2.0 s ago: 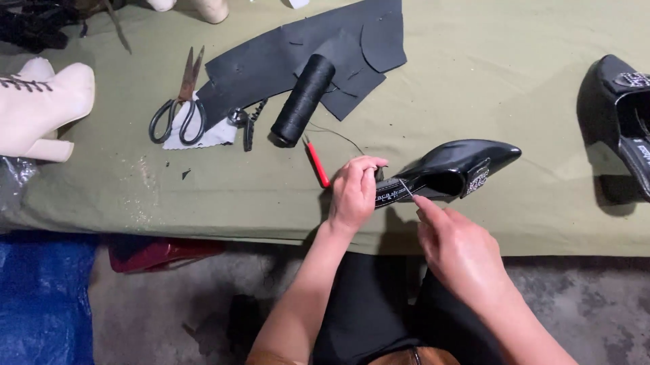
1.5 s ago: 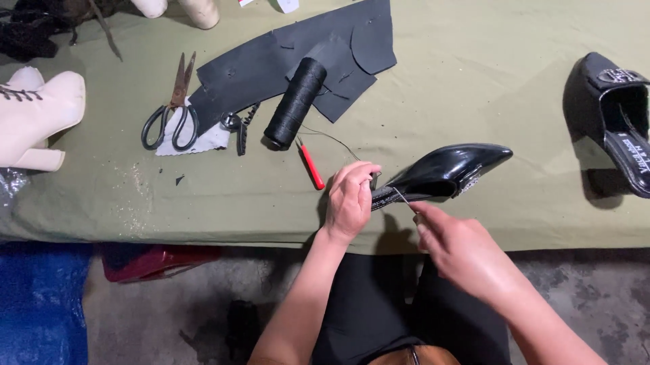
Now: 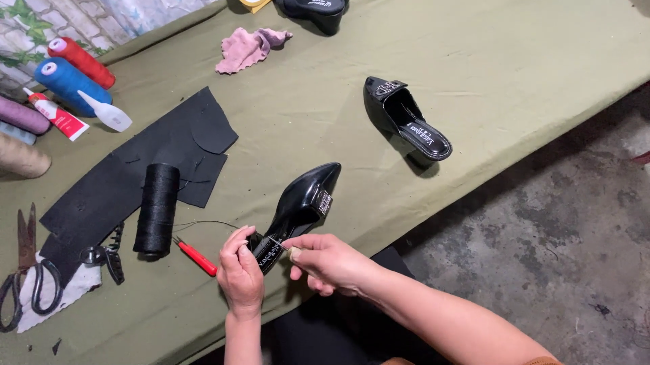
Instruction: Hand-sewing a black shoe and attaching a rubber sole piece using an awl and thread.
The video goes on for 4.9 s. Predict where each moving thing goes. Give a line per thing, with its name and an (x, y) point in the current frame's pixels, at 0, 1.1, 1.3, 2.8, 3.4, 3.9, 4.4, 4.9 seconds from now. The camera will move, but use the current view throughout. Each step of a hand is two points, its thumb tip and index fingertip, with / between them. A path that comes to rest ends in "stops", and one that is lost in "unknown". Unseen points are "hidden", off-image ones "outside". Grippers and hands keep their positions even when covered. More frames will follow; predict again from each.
black pointed mule shoe: (295, 213) (293, 200) (293, 203) (323, 225) (294, 219) (282, 212) (256, 211) (245, 208)
wooden-handled awl: (292, 253) (283, 243) hidden (361, 241) (331, 226) (316, 217) (326, 181) (232, 128)
black thread strand: (210, 221) (214, 220) hidden (220, 250) (214, 239) (211, 234) (194, 239) (185, 241)
left hand: (239, 247)/(244, 241) (241, 225)/(243, 221) (240, 227)/(243, 222) (277, 278)/(287, 273) (255, 259)/(257, 256) (263, 248)/(266, 244) (264, 248)/(269, 246) (258, 253)/(266, 249)
right hand: (292, 253)/(282, 249) (303, 260)/(289, 247) (292, 258)/(279, 238) (332, 242)/(353, 242) (299, 239)/(321, 235) (289, 240)/(307, 233) (302, 186)/(313, 193) (232, 141)/(242, 139)

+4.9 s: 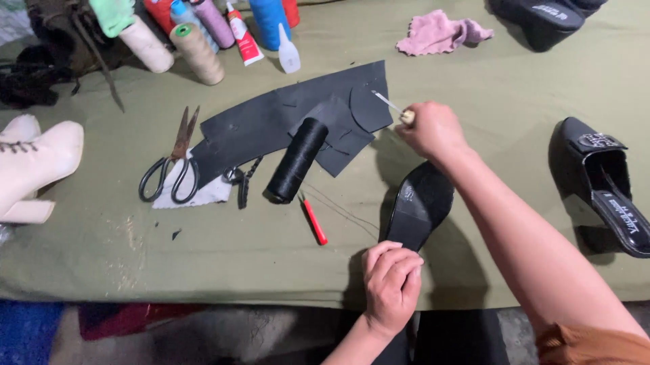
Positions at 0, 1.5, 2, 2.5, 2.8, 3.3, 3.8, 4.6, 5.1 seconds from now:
black pointed mule shoe: (417, 211) (421, 213) (416, 225) (418, 224) (417, 224) (421, 225) (424, 221) (410, 230) (416, 232)
wooden-handled awl: (405, 116) (531, 123) (501, 203) (479, 202) (480, 200) (487, 203) (492, 209) (477, 226) (501, 262)
pointed black rubber sole piece: (370, 105) (465, 97) (438, 189) (426, 190) stops
black thread strand: (344, 213) (347, 210) (355, 215) (360, 211) (362, 211) (367, 211) hidden hidden (373, 193)
left hand: (415, 263)/(421, 262) (420, 267)/(425, 265) (425, 266)/(429, 264) (428, 266)/(433, 263) (428, 264)/(433, 262) (430, 264)/(435, 264) (436, 270)/(440, 268) (412, 249)/(418, 245) (422, 215)/(422, 215)
right hand: (399, 128)/(408, 129) (479, 125)/(505, 131) (453, 200)/(464, 212) (445, 209)/(451, 220) (446, 207)/(454, 219) (447, 201)/(478, 218) (445, 203)/(468, 200) (438, 218)/(452, 190) (464, 266)/(478, 231)

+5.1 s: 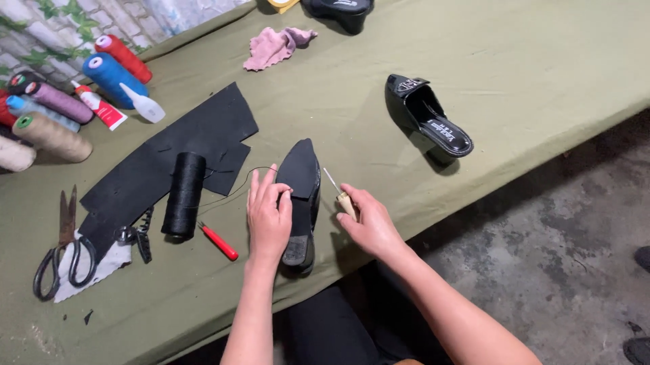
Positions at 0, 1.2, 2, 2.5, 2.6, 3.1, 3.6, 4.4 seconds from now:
wooden-handled awl: (344, 201) (366, 172) (368, 158) (354, 166) stops
black thread strand: (236, 192) (226, 200) (202, 220) (210, 207) (211, 203) (217, 199) (218, 197) (224, 194)
left hand: (287, 193)/(288, 192) (261, 202)/(269, 198) (235, 238)/(239, 230) (242, 230)/(247, 223) (245, 220)/(251, 214) (264, 184)/(269, 183) (265, 183)/(271, 183) (275, 184)/(281, 183)
right hand: (340, 218)/(342, 187) (355, 182)/(353, 165) (348, 172)/(351, 155) (329, 176)/(333, 159) (310, 193)/(318, 161) (299, 207)/(296, 150) (296, 208)/(295, 148) (302, 198)/(306, 154)

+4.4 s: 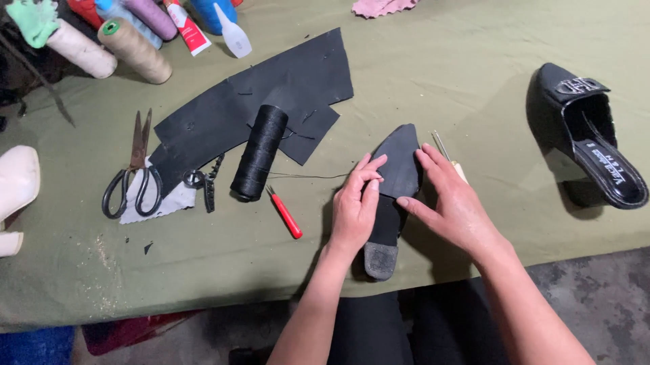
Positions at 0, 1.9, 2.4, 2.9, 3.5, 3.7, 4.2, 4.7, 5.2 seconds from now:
black thread strand: (312, 176) (292, 194) (298, 189) (296, 184) (298, 182) (298, 183) (303, 186) (314, 186) (314, 189)
left hand: (374, 181)/(381, 182) (337, 205)/(342, 201) (330, 201)/(337, 195) (348, 186)/(353, 181) (353, 182)/(358, 177) (352, 183)/(359, 177) (334, 195)/(341, 187) (329, 209)/(335, 203) (328, 212)/(334, 204)

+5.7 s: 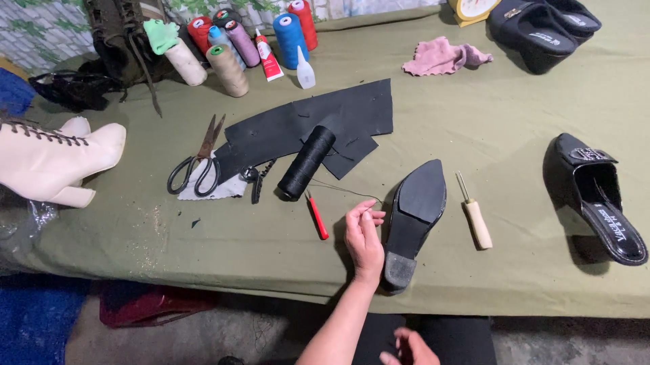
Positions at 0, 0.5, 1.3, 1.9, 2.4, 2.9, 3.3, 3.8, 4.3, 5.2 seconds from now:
black pointed mule shoe: (411, 225) (411, 225) (411, 225) (411, 225) (411, 222) (403, 214) stops
wooden-handled awl: (475, 216) (475, 216) (475, 216) (475, 216) (472, 215) (484, 224) (482, 243) (484, 250) (474, 246) (473, 258)
black thread strand: (350, 191) (353, 192) (352, 190) (351, 190) (352, 206) (352, 206) (354, 206) (354, 204) (350, 202) (346, 203)
left hand: (364, 215)/(372, 209) (366, 214)/(373, 211) (368, 216)/(373, 213) (367, 219)/(372, 215) (416, 266)/(423, 267) (400, 252)/(406, 251) (392, 251)/(400, 248) (390, 251)/(399, 248) (387, 247)/(393, 245) (378, 244)/(385, 242)
right hand: (381, 350)/(393, 330) (387, 342)/(401, 323) (414, 331)/(413, 321) (449, 245)/(456, 214) (465, 228)/(485, 212) (482, 239)/(489, 225) (490, 259)/(482, 241) (490, 263)/(485, 250) (477, 256)/(477, 245) (471, 265)/(480, 261)

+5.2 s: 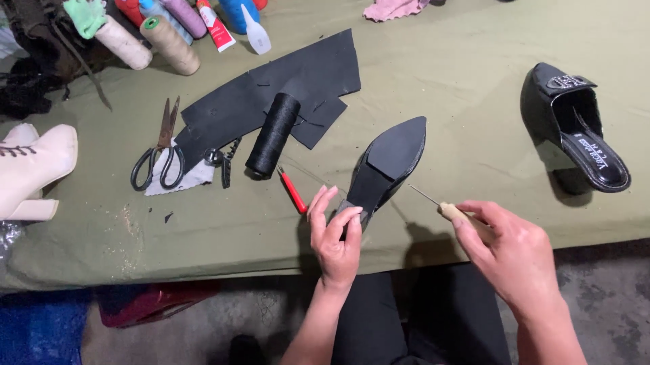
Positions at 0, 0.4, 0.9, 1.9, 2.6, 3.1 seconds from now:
wooden-handled awl: (452, 213) (457, 209) (471, 181) (454, 199) (462, 175) (444, 190)
black thread strand: (312, 174) (306, 175) (304, 173) (304, 161) (304, 164) (310, 164)
left hand: (352, 213)/(359, 210) (355, 210)/(364, 206) (355, 202)/(361, 198) (370, 176)/(373, 174) (356, 179)/(357, 179) (361, 184)/(362, 184)
right hand: (451, 220)/(461, 214) (459, 217)/(469, 211) (475, 197)/(481, 178) (455, 217)/(456, 190) (462, 183)/(467, 166) (441, 131)/(446, 122)

